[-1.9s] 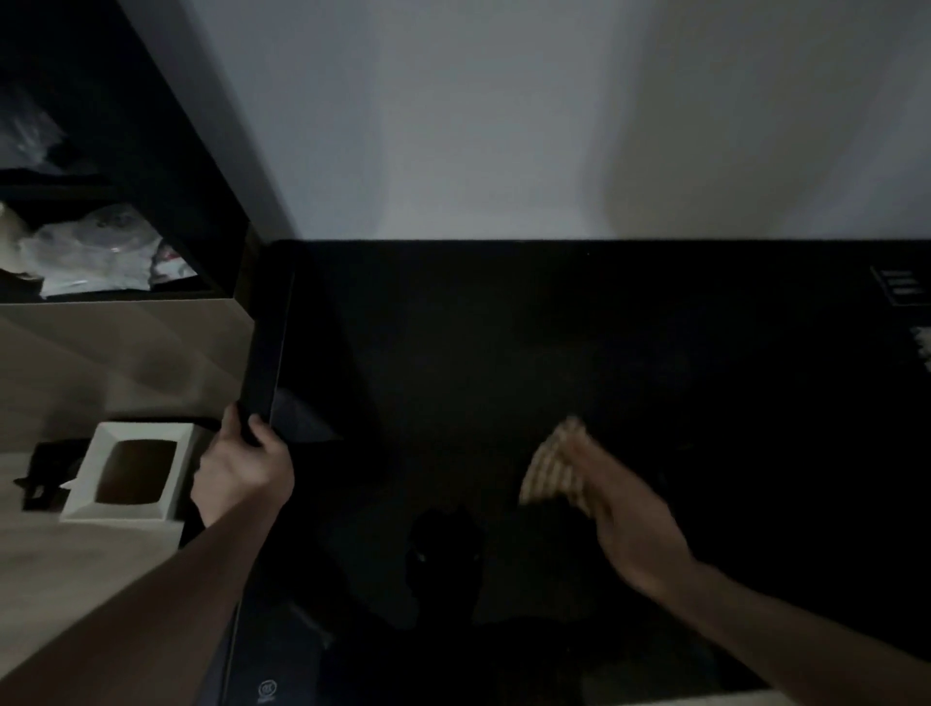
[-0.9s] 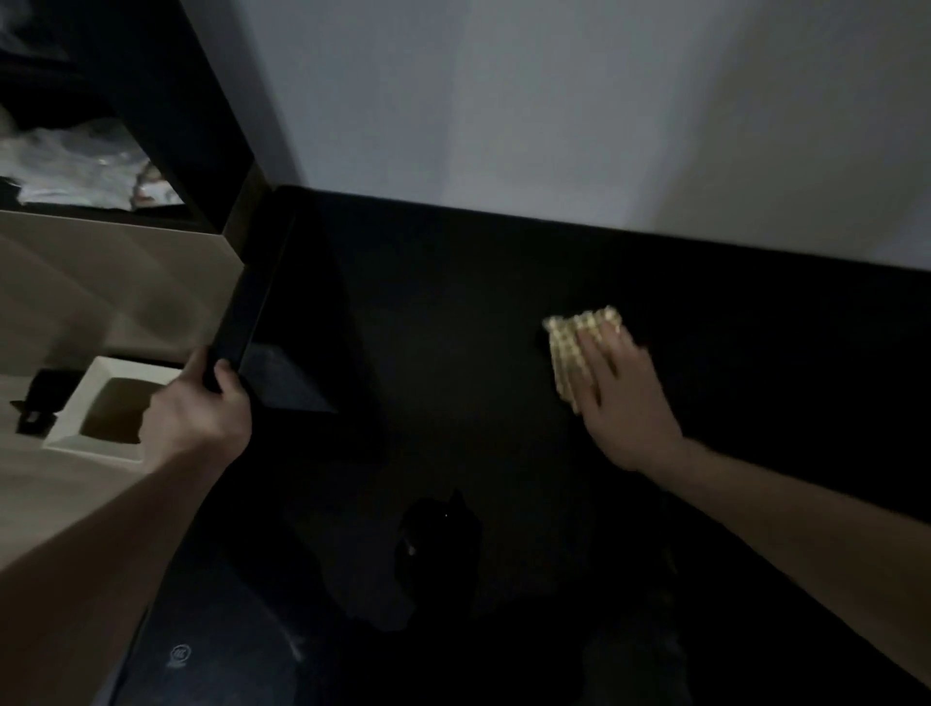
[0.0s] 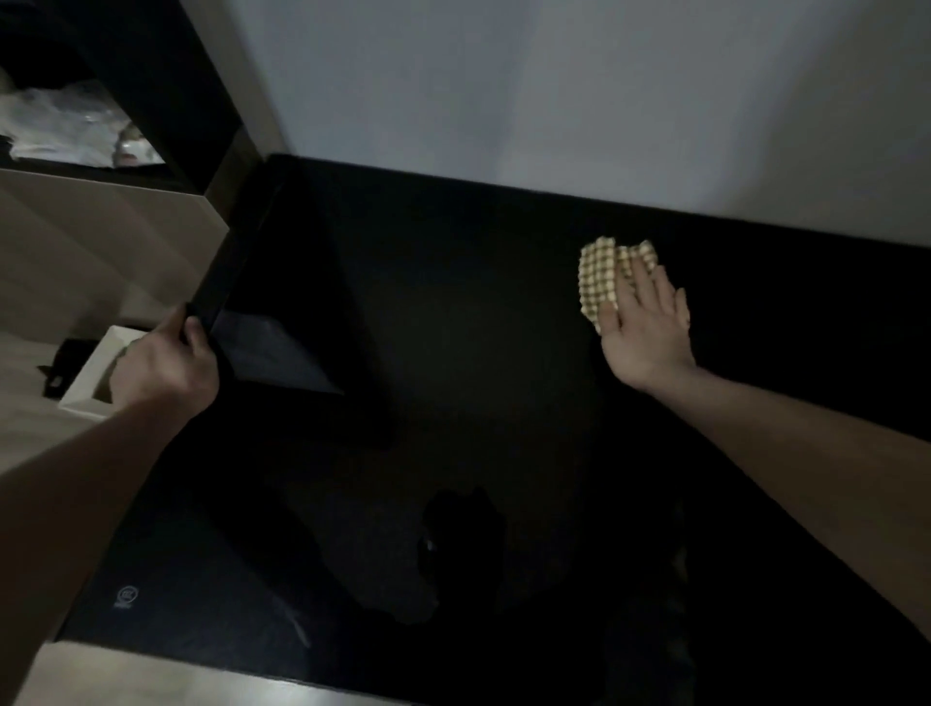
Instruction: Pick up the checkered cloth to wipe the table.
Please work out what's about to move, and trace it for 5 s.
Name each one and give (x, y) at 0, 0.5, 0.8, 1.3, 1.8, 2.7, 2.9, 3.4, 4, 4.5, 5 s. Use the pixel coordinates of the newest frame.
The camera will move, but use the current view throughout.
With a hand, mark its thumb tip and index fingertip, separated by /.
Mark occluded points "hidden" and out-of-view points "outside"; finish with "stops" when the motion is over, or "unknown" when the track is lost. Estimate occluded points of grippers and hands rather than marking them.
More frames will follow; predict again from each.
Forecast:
yellow checkered cloth: (614, 278) (604, 675) (665, 488) (616, 492) (728, 394) (742, 396) (735, 518) (785, 453) (813, 542) (866, 507) (792, 429)
left hand: (192, 326)/(186, 321) (272, 375)/(235, 355) (521, 563)/(504, 495) (582, 546)/(562, 473) (601, 530)/(569, 467) stops
right hand: (606, 304)/(620, 271) outside/(606, 646) (731, 537)/(688, 473) (652, 547)/(613, 482) (756, 428)/(742, 375) (746, 437)/(752, 380) (753, 583)/(743, 503) (821, 496)/(801, 438) (849, 607)/(829, 520) (929, 553)/(898, 491) (817, 462)/(810, 407)

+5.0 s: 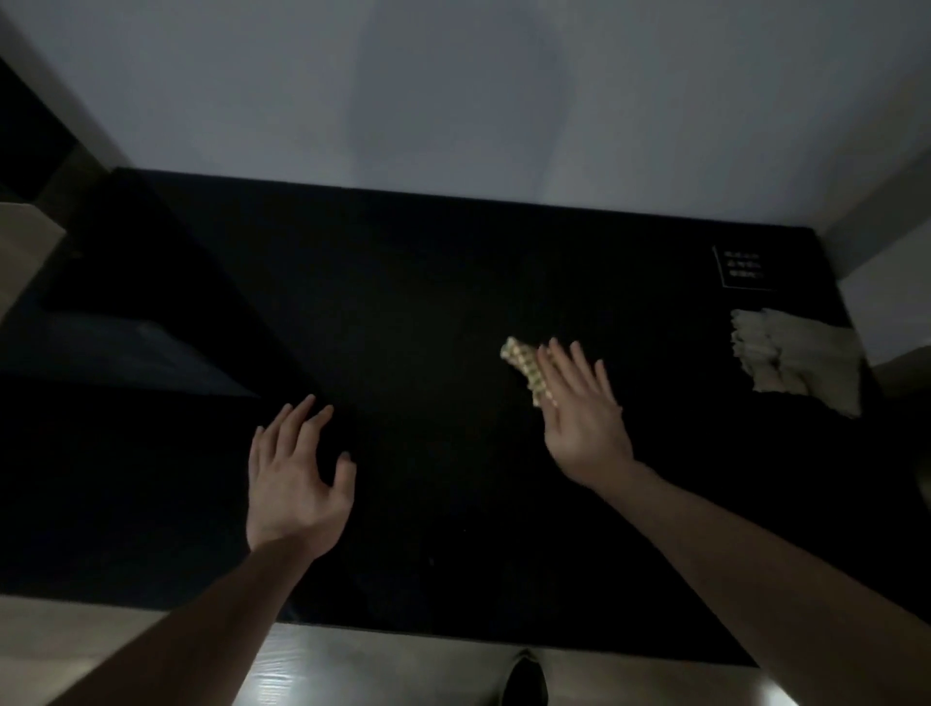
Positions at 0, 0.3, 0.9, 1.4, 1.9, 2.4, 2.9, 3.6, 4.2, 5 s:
yellow checkered cloth: (531, 368) (529, 560) (604, 216) (605, 281) (607, 563) (637, 318) (663, 280) (681, 483) (669, 388) (838, 456)
right hand: (549, 394)/(545, 349) (562, 595)/(531, 529) (638, 243)/(622, 214) (597, 312)/(588, 278) (621, 617)/(587, 561) (612, 337)/(629, 304) (634, 293)/(663, 264) (669, 520)/(681, 467) (657, 418)/(665, 373) (791, 456)/(831, 430)

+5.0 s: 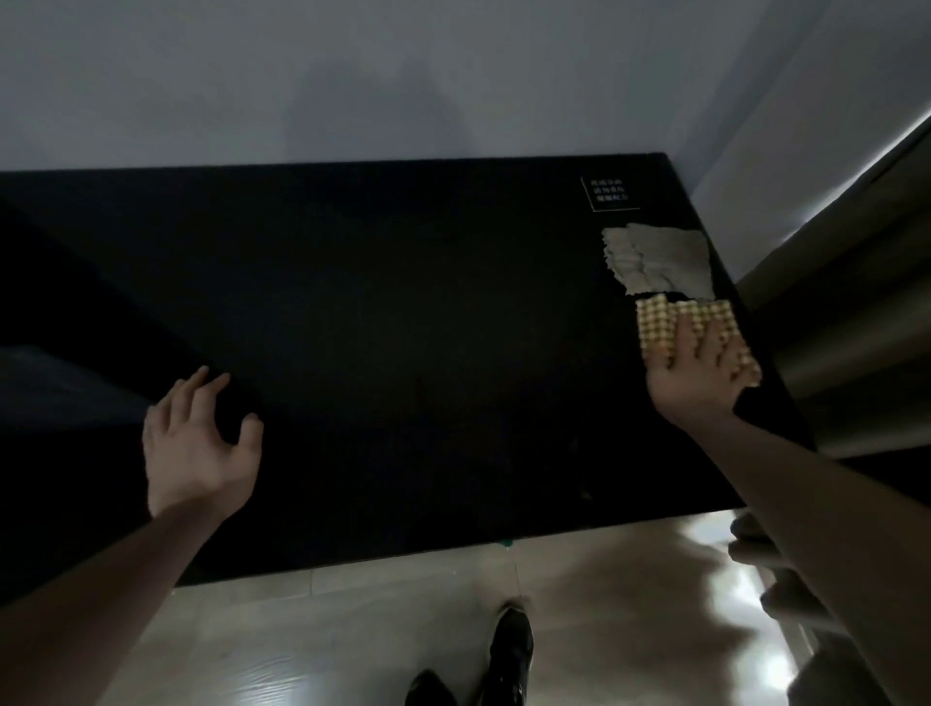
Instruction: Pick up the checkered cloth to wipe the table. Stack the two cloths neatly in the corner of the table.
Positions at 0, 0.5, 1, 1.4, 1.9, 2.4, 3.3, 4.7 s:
yellow checkered cloth: (692, 336) (391, 416) (685, 402) (701, 459) (698, 447) (630, 372) (527, 277) (689, 218)
left hand: (250, 416)/(221, 381) (248, 417)/(222, 382) (251, 420)/(221, 380) (417, 488)/(415, 428) (533, 462)/(517, 401) (556, 446)/(523, 388) (514, 429)/(495, 391) (663, 197)/(652, 192)
right hand: (656, 343)/(687, 318) (390, 465)/(380, 402) (663, 428)/(682, 390) (668, 483)/(690, 448) (676, 505)/(672, 445) (631, 416)/(607, 351) (549, 272)/(543, 239) (731, 204)/(729, 191)

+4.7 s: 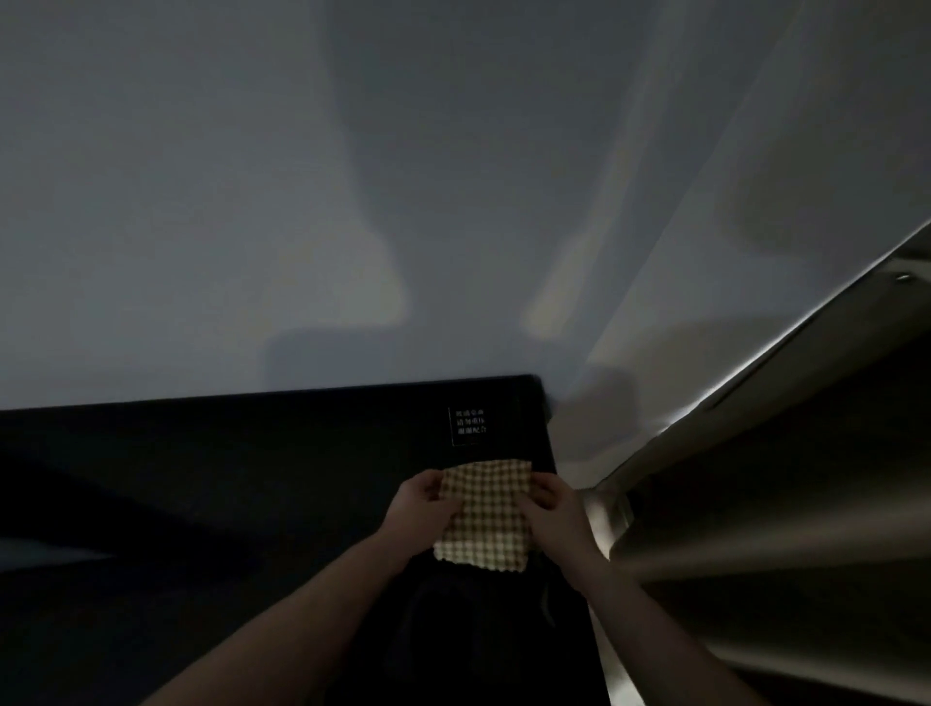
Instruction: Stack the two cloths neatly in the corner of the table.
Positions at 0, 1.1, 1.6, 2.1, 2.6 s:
yellow checkered cloth: (484, 514) (495, 407) (491, 408) (504, 425) (494, 416)
left hand: (459, 499)/(458, 483) (485, 463)/(487, 435) (475, 421)/(480, 392) (498, 416)/(504, 412) (469, 433)/(466, 395)
right hand: (522, 500)/(525, 483) (505, 453)/(506, 426) (500, 410)/(512, 396) (517, 409)/(523, 378) (511, 419)/(529, 389)

